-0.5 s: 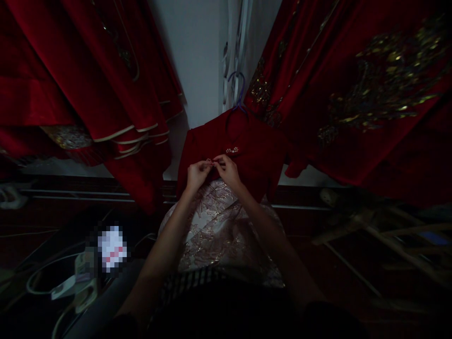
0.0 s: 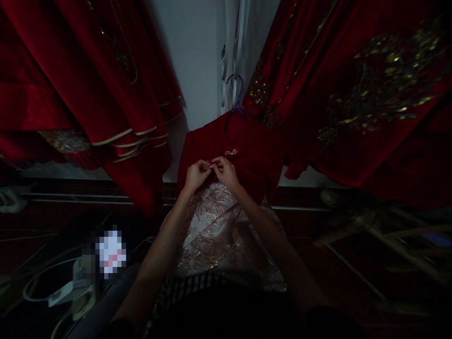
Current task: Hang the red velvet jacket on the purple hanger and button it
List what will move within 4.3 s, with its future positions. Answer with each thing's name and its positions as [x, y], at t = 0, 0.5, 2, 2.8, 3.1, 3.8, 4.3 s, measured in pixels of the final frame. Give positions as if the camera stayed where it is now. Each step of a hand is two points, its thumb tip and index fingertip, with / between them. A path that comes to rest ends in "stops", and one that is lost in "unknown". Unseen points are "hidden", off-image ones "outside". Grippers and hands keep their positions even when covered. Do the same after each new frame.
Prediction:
left hand: [211, 168]/[211, 165] [209, 183]/[206, 177] [216, 192]/[214, 189] [217, 194]/[218, 190] [219, 194]/[218, 189] [221, 194]/[221, 191] [213, 192]/[214, 190]
right hand: [215, 165]/[213, 162] [230, 184]/[228, 181] [221, 191]/[220, 187] [225, 194]/[222, 194] [224, 193]/[222, 193] [226, 191]/[228, 189] [232, 190]/[232, 190]

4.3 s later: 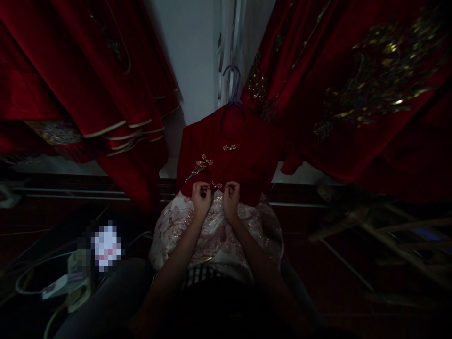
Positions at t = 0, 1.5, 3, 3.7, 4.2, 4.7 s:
red velvet jacket: [229, 156] [229, 157] [233, 156] [236, 155] [230, 132] [233, 142]
left hand: [209, 187]/[209, 185] [215, 188]/[214, 188] [233, 148]/[231, 145] [220, 144]/[215, 126] [183, 123]/[185, 118] unknown
right hand: [228, 185]/[228, 185] [222, 188]/[221, 182] [224, 186]/[227, 184] [216, 137]/[225, 129] [271, 131]/[271, 128] [282, 135]/[282, 136]

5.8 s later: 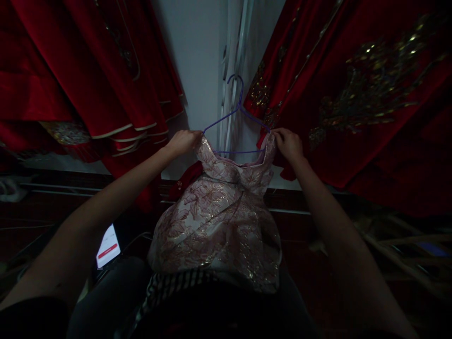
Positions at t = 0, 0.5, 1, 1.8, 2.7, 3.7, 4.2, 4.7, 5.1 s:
left hand: [198, 140]/[198, 138] [191, 154]/[185, 153] [232, 164]/[231, 164] [232, 168]/[231, 170] [183, 144]/[186, 147] [188, 147]/[188, 150] [192, 144]/[190, 148] [202, 130]/[201, 132] [192, 176]/[186, 177]
right hand: [276, 134]/[271, 132] [285, 153]/[285, 154] [281, 147]/[279, 148] [292, 142]/[291, 142] [276, 128]/[275, 131] [275, 127]/[276, 131] [274, 126]/[276, 131] [273, 128]/[274, 134] [271, 129]/[271, 136]

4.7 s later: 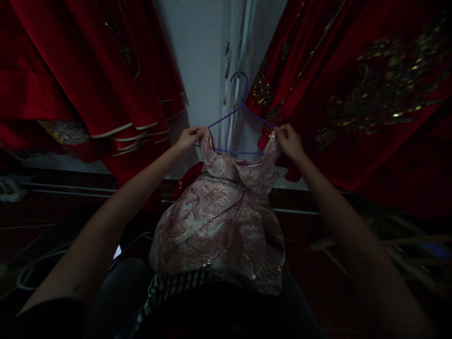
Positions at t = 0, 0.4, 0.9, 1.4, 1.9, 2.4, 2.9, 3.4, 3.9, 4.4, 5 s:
red velvet jacket: [189, 177] [191, 174] [179, 161] [205, 147] [199, 147] [199, 146] [225, 138] [232, 140] [234, 136] stops
pink brocade dress: [223, 213] [225, 214] [224, 216] [224, 223] [222, 219] stops
left hand: [203, 129]/[203, 131] [194, 175]/[187, 176] [185, 137]/[182, 142] [220, 103]/[216, 109] [207, 119]/[202, 130] [207, 121]/[198, 132] [213, 130]/[207, 135] [215, 136]/[211, 138] [214, 138]/[209, 138] [201, 153]/[199, 149] [212, 158]/[211, 154]
right hand: [276, 127]/[277, 133] [274, 128]/[275, 135] [273, 129]/[275, 136] [268, 126]/[273, 137] [230, 149]/[235, 153] [229, 155]/[237, 157] [266, 126]/[273, 124] [268, 146]/[273, 142] [246, 152]/[250, 144] [303, 151]/[302, 146] [267, 191]/[255, 173]

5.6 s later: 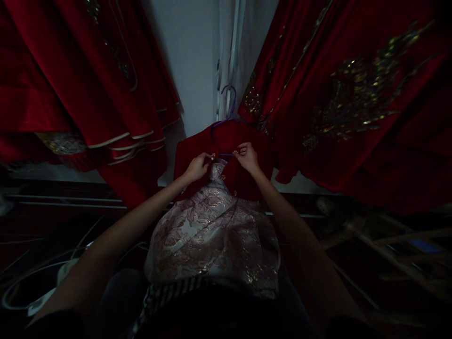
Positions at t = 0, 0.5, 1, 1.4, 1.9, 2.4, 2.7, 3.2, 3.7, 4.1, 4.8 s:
red velvet jacket: [226, 149] [225, 163] stops
left hand: [208, 162]/[212, 158] [217, 164]/[221, 159] [215, 163]/[218, 159] [217, 161]/[219, 160] [216, 162]/[219, 160] [218, 160]/[215, 162] [216, 160]/[216, 154] [216, 160]/[219, 157] [223, 159]/[221, 158] [221, 161]/[219, 158] [226, 159]/[224, 156]
right hand: [235, 152]/[239, 147] [224, 158]/[226, 155] [225, 158]/[225, 155] [225, 158]/[225, 155] [223, 157]/[224, 155] [227, 158]/[227, 155] [226, 157]/[225, 154] [225, 157]/[223, 155] [225, 157]/[224, 154] [223, 158]/[225, 155] [228, 157]/[230, 153]

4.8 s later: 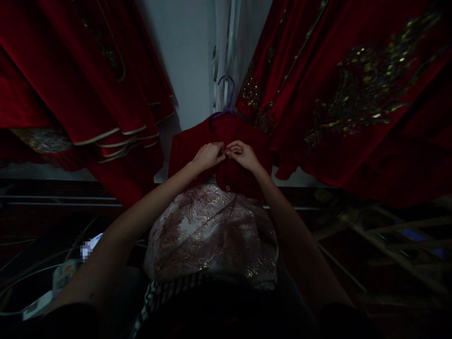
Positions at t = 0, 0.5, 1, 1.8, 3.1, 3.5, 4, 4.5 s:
left hand: [225, 155]/[223, 152] [224, 154]/[222, 152] [221, 155]/[220, 149] [218, 154]/[218, 151] [222, 154]/[225, 152] [218, 158]/[218, 155] [212, 167]/[224, 167] [223, 178]/[224, 177]
right hand: [227, 153]/[228, 149] [226, 151]/[227, 147] [227, 150]/[227, 147] [225, 152]/[224, 148] [224, 149]/[227, 143] [230, 178]/[231, 173] [231, 186]/[226, 176] [224, 185]/[228, 177]

